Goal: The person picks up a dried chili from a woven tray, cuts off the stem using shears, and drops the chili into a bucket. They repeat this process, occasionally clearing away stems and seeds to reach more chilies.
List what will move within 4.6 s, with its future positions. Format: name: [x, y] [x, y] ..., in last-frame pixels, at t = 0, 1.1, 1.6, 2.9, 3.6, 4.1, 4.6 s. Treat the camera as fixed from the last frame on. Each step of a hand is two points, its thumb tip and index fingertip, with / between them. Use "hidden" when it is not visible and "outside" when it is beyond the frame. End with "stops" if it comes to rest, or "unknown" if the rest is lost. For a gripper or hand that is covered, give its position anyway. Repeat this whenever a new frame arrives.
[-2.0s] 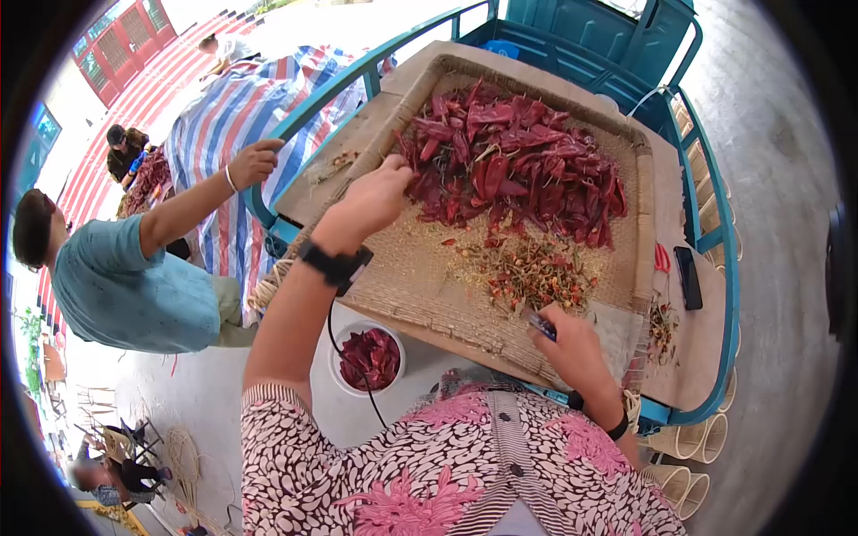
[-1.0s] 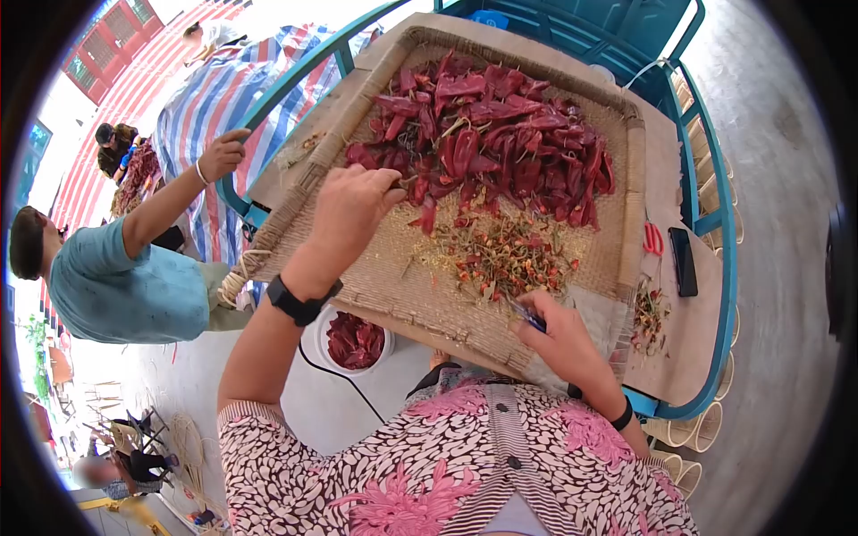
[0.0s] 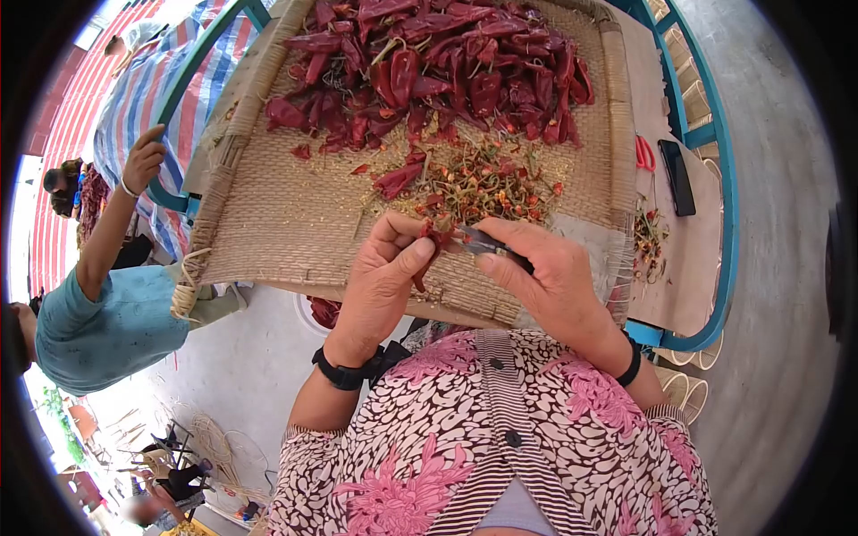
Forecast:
small blue-handled shears: [491, 247] [489, 263] [499, 294] [506, 274] [521, 257] [553, 239] [519, 249]
small dried red chili: [428, 252] [453, 259] [452, 278] [483, 261] [473, 266] [372, 180] hidden
left hand: [429, 245]/[428, 230] [452, 263]/[448, 255] [449, 265]/[447, 263] [481, 284]/[482, 277] [473, 270]/[482, 268] [385, 200]/[367, 175] [391, 186]/[383, 162]
right hand: [487, 263]/[488, 224] [484, 277]/[485, 243] [505, 276]/[478, 290] [516, 264]/[506, 287] [494, 255]/[497, 258] [525, 236]/[535, 217] [503, 261]/[508, 238]

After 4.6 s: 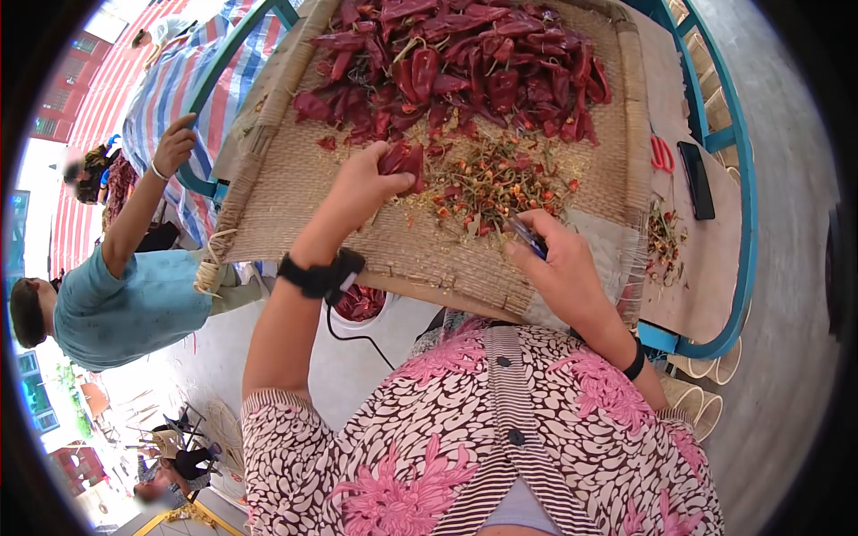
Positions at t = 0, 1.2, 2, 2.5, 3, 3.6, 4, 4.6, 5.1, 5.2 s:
small blue-handled shears: [528, 237] [544, 195] [512, 228] [505, 237] [495, 236] [541, 223] [527, 235] [524, 235] [518, 219] [513, 221]
dried red chili: [404, 165] [467, 192] [437, 218] [457, 212] [451, 217] [455, 242] [328, 219] hidden hidden hidden
broad dried red chili: [312, 105] [312, 105] [312, 105] [312, 105] [312, 105] [312, 105] [312, 105] [332, 112] [356, 122] [381, 164]
left hand: [410, 175]/[403, 153] [486, 205]/[451, 187] [458, 220]/[453, 200] [452, 224]/[454, 212] [453, 220]/[449, 214] [467, 237]/[463, 231] [355, 207]/[348, 206] [324, 98]/[296, 96] [347, 139]/[342, 127] [372, 174]/[375, 162]
right hand: [512, 247]/[519, 227] [527, 206]/[521, 201] [501, 238]/[508, 219] [497, 253]/[502, 228] [488, 249]/[490, 226] [541, 207]/[513, 225] [534, 216]/[497, 236] [515, 236]/[494, 242] [508, 230]/[492, 232] [505, 230]/[491, 225]

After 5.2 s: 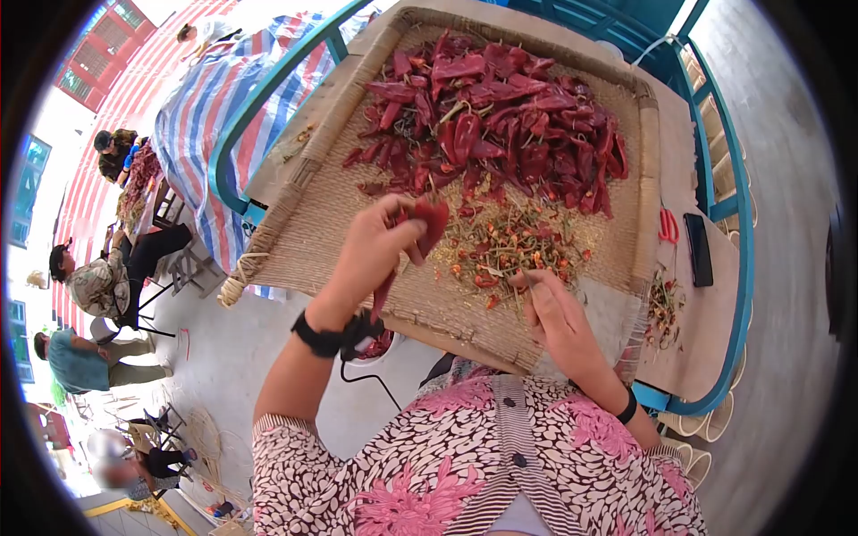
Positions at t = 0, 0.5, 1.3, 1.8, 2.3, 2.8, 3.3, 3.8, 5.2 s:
small blue-handled shears: [536, 286] [514, 293] [518, 291] [518, 302] [525, 309] [518, 312] [523, 315] [516, 306] [514, 322]
broad dried red chili: [429, 222] [453, 279] [474, 277] [492, 299] [486, 304] [493, 305] [484, 306] [497, 309] [497, 304]
left hand: [420, 230]/[422, 219] [472, 282]/[475, 264] [481, 284]/[481, 275] [497, 308]/[500, 303] [482, 295]/[491, 300] [491, 300]/[498, 296] [482, 298]/[493, 296] [499, 305]/[501, 302] [492, 312]/[498, 298]
right hand: [530, 293]/[517, 287] [512, 308]/[519, 278] [519, 307]/[527, 281] [523, 312]/[517, 304] [517, 320]/[520, 302] [523, 326]/[514, 316] [518, 326]/[514, 309] [516, 319]/[518, 307] [522, 314]/[508, 332]

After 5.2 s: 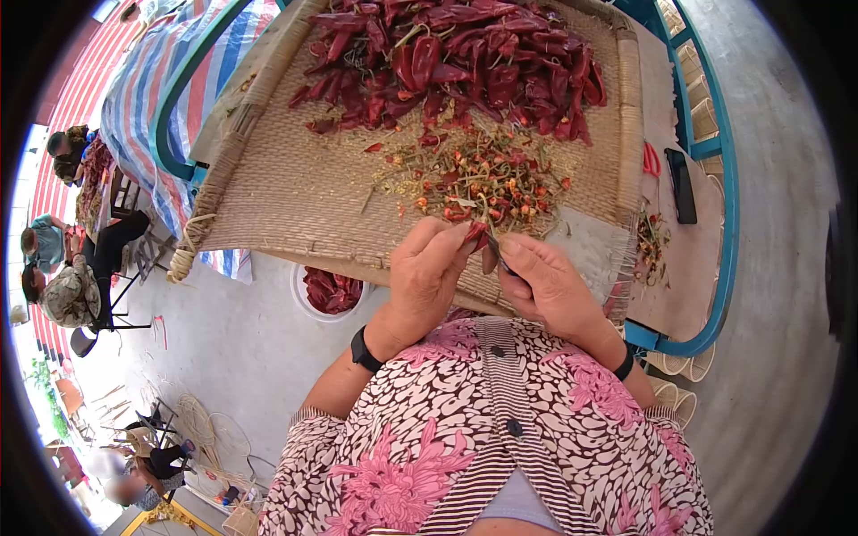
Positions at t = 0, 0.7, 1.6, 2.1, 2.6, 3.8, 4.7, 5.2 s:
small blue-handled shears: [497, 256] hidden hidden hidden [511, 239] [497, 240] [530, 235] [519, 238]
broad dried red chili: [475, 237] [488, 289] [303, 287] hidden hidden hidden hidden hidden
short dried red chili: hidden hidden hidden hidden hidden [445, 213] [484, 228] [496, 236]
left hand: [470, 247]/[476, 228] [494, 290]/[497, 291] [307, 283]/[307, 278] [252, 294]/[241, 283] [327, 138]/[334, 122] [451, 220]/[453, 194] [489, 231]/[495, 217] [491, 241]/[495, 227]
right hand: [507, 246]/[491, 269] [563, 200]/[557, 195] [516, 241]/[510, 214] [517, 240]/[514, 211] [512, 252]/[503, 217] [493, 259]/[500, 205] [531, 254]/[534, 213] [536, 244]/[507, 245]

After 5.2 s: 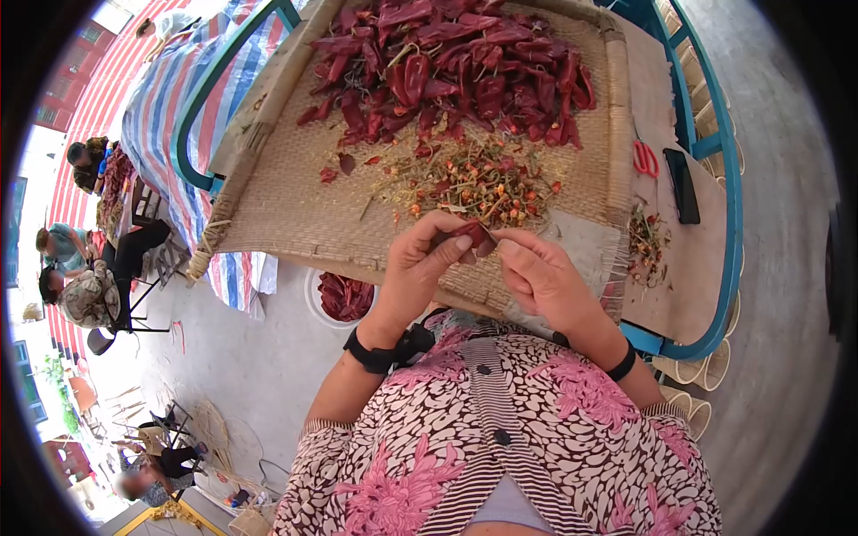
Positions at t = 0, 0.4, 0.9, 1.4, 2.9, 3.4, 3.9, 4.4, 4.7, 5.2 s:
small blue-handled shears: [495, 240] [484, 236] [490, 238] [501, 254] [545, 242] [495, 233] [465, 252] [470, 244] [472, 242] [483, 264]
short dried red chili: [472, 239] [457, 229] [462, 231] [461, 225] hidden hidden hidden hidden hidden hidden
slender dried red chili: hidden hidden hidden hidden [331, 106] [386, 209] [399, 235] [406, 231] [405, 236] [423, 239]
left hand: [467, 243]/[472, 229] [459, 233]/[464, 221] [467, 235]/[472, 232] [456, 224]/[467, 215] [341, 104]/[341, 110] [389, 176]/[396, 181] [404, 222]/[405, 215] [419, 218]/[407, 218] [427, 232]/[410, 228] [434, 228]/[429, 218]
right hand: [509, 244]/[485, 247] [496, 246]/[485, 242] [489, 251]/[496, 230] [504, 231]/[483, 256] [531, 240]/[520, 243] [483, 248]/[484, 231] [460, 271]/[468, 232] [464, 259]/[472, 224] [465, 256]/[472, 222] [482, 244]/[464, 256]

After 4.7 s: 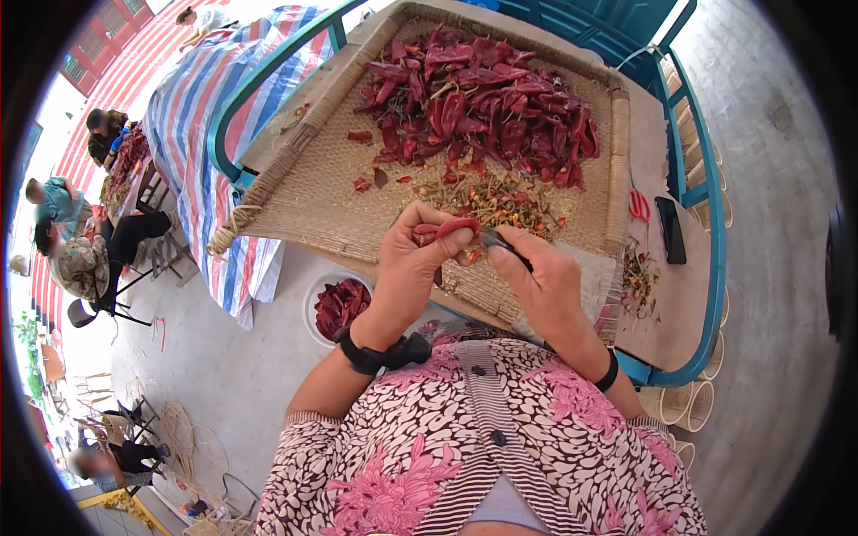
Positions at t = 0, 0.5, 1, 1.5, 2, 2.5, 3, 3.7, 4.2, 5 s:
small blue-handled shears: [500, 245] [507, 267] [540, 230] [523, 250] [520, 252] [507, 257] [478, 216] [508, 233] [517, 247] [507, 244]
slender dried red chili: [446, 232] [458, 240] [468, 264] [362, 225] hidden hidden hidden hidden hidden hidden
wide dried red chili: hidden hidden hidden hidden hidden [381, 131] [439, 200] [475, 245] [490, 260] [491, 266]
left hand: [467, 230]/[450, 226] [470, 230]/[464, 224] [479, 259]/[479, 248] [369, 190]/[365, 183] [382, 134]/[377, 124] [381, 132]/[371, 122] [445, 194]/[442, 172] [484, 233]/[486, 228] [483, 237]/[492, 232] [488, 239]/[495, 240]
right hand: [494, 255]/[501, 230] [507, 249]/[490, 260] [549, 220]/[525, 228] [532, 240]/[516, 245] [516, 251]/[500, 251] [500, 266]/[492, 260] [487, 227]/[485, 221] [503, 242]/[510, 222] [508, 260]/[518, 234] [514, 253]/[509, 251]

